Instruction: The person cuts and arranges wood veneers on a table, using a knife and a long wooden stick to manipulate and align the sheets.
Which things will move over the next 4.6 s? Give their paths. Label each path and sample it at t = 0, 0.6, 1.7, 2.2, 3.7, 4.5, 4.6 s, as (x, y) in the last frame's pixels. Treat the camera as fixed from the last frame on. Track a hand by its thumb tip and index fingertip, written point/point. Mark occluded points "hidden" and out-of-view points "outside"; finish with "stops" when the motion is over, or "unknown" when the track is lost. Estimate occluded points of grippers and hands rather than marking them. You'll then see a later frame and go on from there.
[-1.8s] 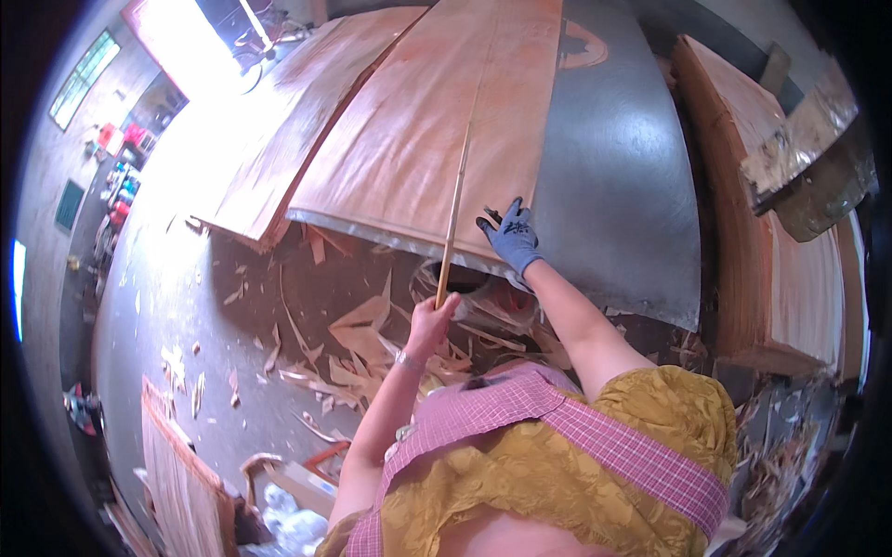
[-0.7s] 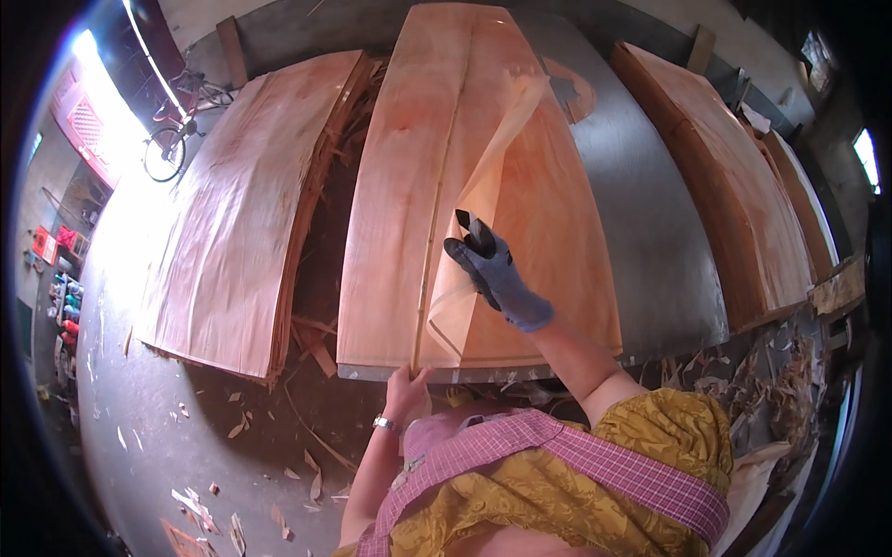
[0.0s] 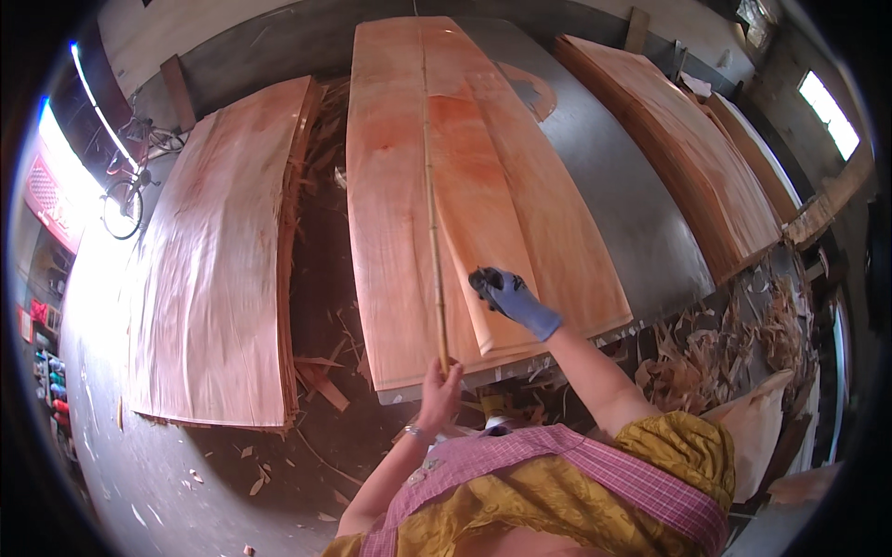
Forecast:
long bamboo stick: (431, 195) (566, 228) (411, 165) (396, 143) (387, 90) stops
small dark knife: (481, 280) (598, 297) (470, 333) hidden (451, 174) (455, 169) (452, 165)
large veneer sheet with torn edge: (453, 202) (481, 200) (463, 217) (463, 217) (433, 155) (429, 132) (426, 133)
left hand: (462, 367)/(459, 366) (478, 317)/(460, 302) (321, 280)/(322, 275) (346, 166)/(350, 162) (458, 61)/(465, 59) (404, 59)/(410, 57) (400, 62)/(407, 60)
right hand: (473, 284)/(475, 275) (591, 304)/(597, 288) (470, 335)/(485, 309) (450, 328)/(467, 314) (447, 174)/(460, 173) (449, 170)/(461, 165) (445, 167)/(455, 162)

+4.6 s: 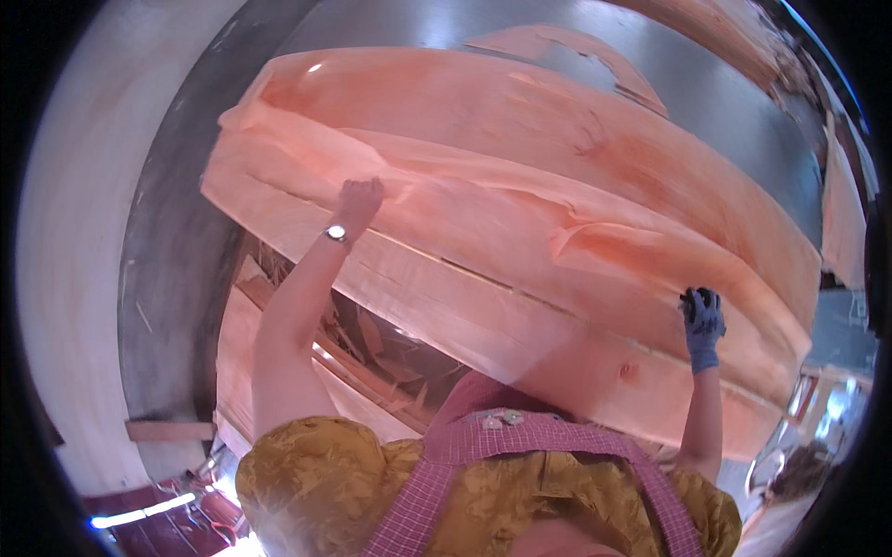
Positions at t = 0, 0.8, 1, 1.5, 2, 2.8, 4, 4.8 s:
long bamboo stick: (474, 274) (474, 274) (474, 274) (474, 274) (662, 346) (786, 394) hidden hidden
small dark knife: (695, 299) (652, 425) (659, 450) (753, 447) (777, 403) hidden (811, 376) (860, 260)
large veneer sheet with torn edge: (502, 230) (606, 282) (648, 309) (722, 340) (759, 338) (754, 351) (782, 360) (824, 318)
left hand: (372, 196)/(375, 181) (389, 278)/(388, 260) (514, 338)/(511, 323) (709, 425)/(699, 433) (728, 405)/(725, 400) (714, 435)/(707, 433) (748, 448)/(739, 457) (773, 444)/(773, 438)
right hand: (685, 305)/(692, 291) (636, 417)/(645, 403) (647, 447)/(659, 433) (751, 448)/(760, 440) (780, 407)/(784, 397) (792, 398)/(794, 392) (809, 385)/(806, 386) (860, 261)/(859, 263)

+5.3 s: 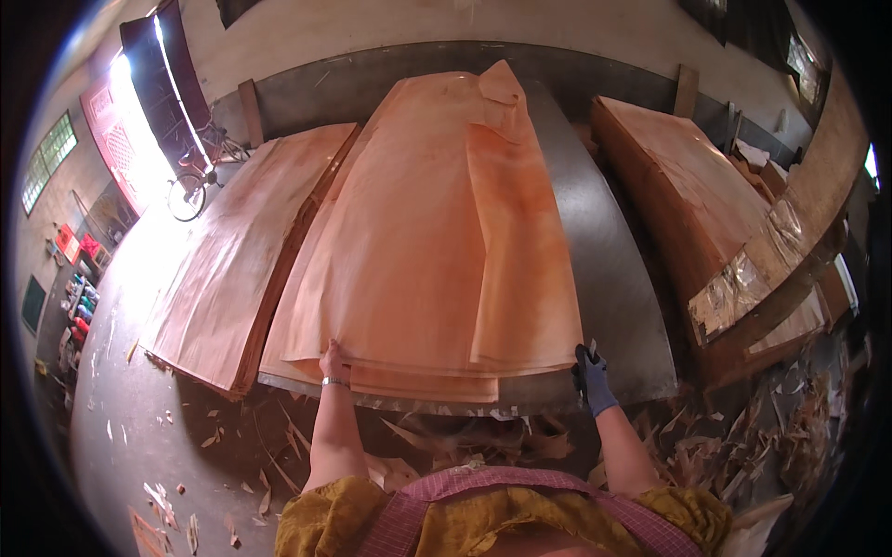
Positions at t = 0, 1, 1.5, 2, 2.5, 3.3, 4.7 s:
long bamboo stick: hidden (579, 394) (608, 350) (633, 308) (651, 269) (570, 278) (535, 353)
small dark knife: (590, 351) (587, 413) (621, 389) (659, 409) (683, 384) hidden hidden
large veneer sheet with torn edge: (439, 223) (452, 242) (454, 239) (470, 239) (481, 244) (467, 245) (472, 253)
left hand: (332, 341)/(337, 344) (360, 366)/(367, 372) (384, 363)/(383, 369) (370, 364)/(374, 368) (367, 355)/(377, 368) (351, 360)/(358, 369) (336, 370)/(343, 381)
right hand: (581, 350)/(580, 361) (576, 407)/(582, 408) (608, 383)/(605, 390) (657, 408)/(664, 408) (671, 384)/(681, 385) (569, 380)/(582, 376) (533, 411)/(545, 413)

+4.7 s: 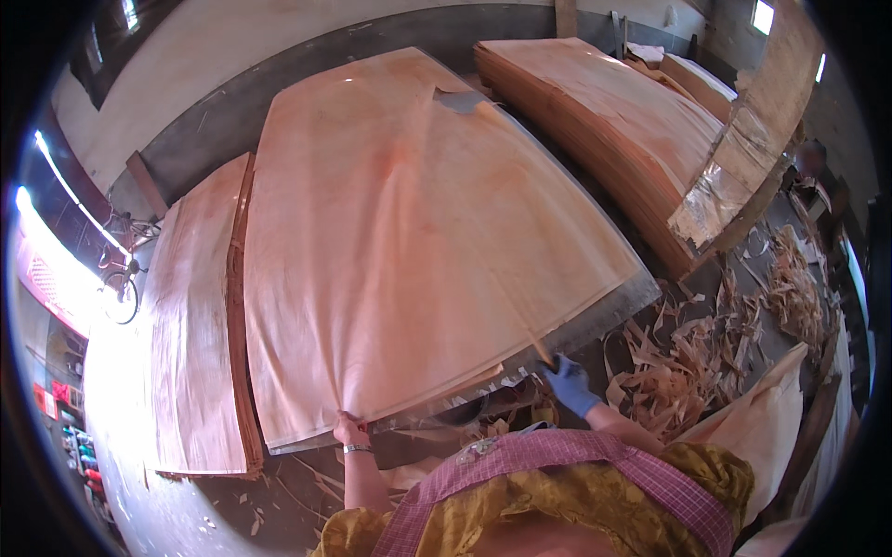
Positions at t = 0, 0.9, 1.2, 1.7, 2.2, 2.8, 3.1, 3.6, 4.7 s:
long bamboo stick: (513, 309) (353, 216) stops
small dark knife: hidden (630, 295) (645, 321) (711, 279) (771, 230) (728, 118) (668, 66) (536, 113) (545, 161)
large veneer sheet with torn edge: (411, 237) (394, 232) stops
left hand: (336, 407)/(348, 414) (387, 394)/(396, 393) (386, 402)/(375, 407) (592, 295)/(584, 280) (611, 292)/(594, 276) (606, 239)/(597, 242) (586, 187)/(574, 182) (533, 132)/(513, 121) (498, 107)/(483, 101)
right hand: (539, 366)/(550, 362) (627, 305)/(631, 290) (647, 334)/(652, 322) (670, 425)/(670, 429) (786, 225)/(779, 235) (749, 111)/(745, 111) (668, 75)/(665, 75) (530, 113)/(530, 118) (546, 161)/(546, 163)

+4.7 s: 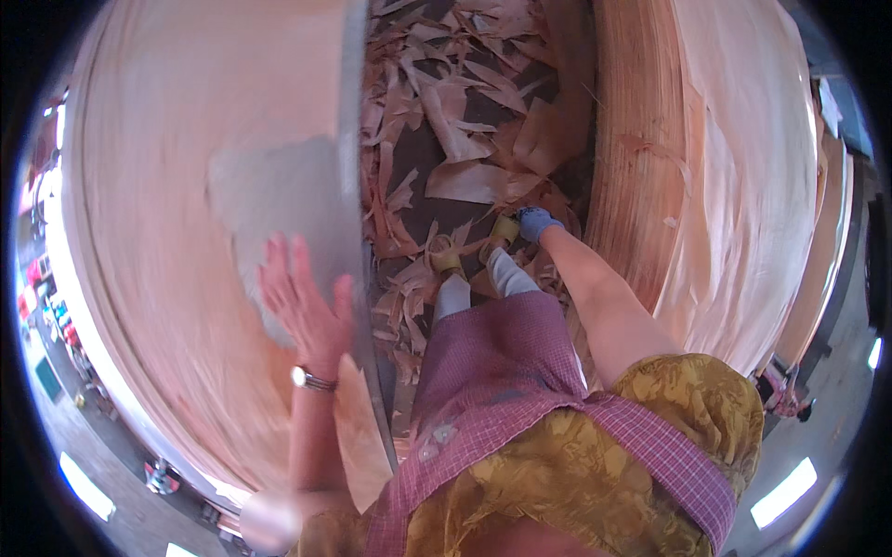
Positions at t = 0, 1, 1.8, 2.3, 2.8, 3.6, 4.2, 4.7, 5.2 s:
small dark knife: (519, 214) (521, 137) hidden hidden hidden (273, 14) outside (280, 74) (322, 404)
curled veneer patch piece: (537, 139) (537, 105) hidden hidden (141, 291) (279, 205) (311, 186) (315, 196) (328, 168)
left hand: (345, 278)/(291, 243) (354, 194)/(299, 151) unknown
right hand: (516, 222)/(517, 216) (525, 143)/(522, 142) unknown

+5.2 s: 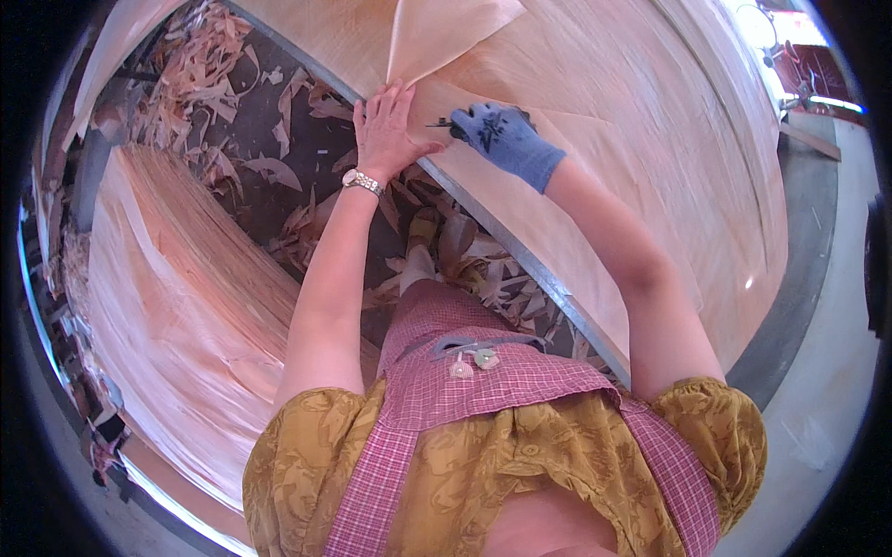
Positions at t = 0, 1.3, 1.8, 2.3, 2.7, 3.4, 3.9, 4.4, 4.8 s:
small dark knife: (467, 123) (628, 186) (638, 264) (619, 357) (594, 300) (668, 328) (707, 221) (622, 192) (620, 196)
curved veneer offcut strip: hidden hidden hidden hidden hidden (632, 219) (667, 140) (579, 50) (609, 24)
left hand: (438, 142)/(413, 84) (525, 173)/(547, 128) (592, 229)/(621, 188) (592, 226)/(620, 188) (593, 227)/(621, 186) (594, 226)/(618, 178) (599, 230)/(608, 192) (424, 72)/(436, 70) outside
right hand: (467, 134)/(466, 126) (628, 193)/(630, 188) (638, 279)/(641, 275) (613, 357)/(620, 347) (588, 303)/(592, 299) (667, 331)/(675, 325) (702, 213)/(693, 220) (623, 196)/(636, 191) (624, 197)/(635, 193)

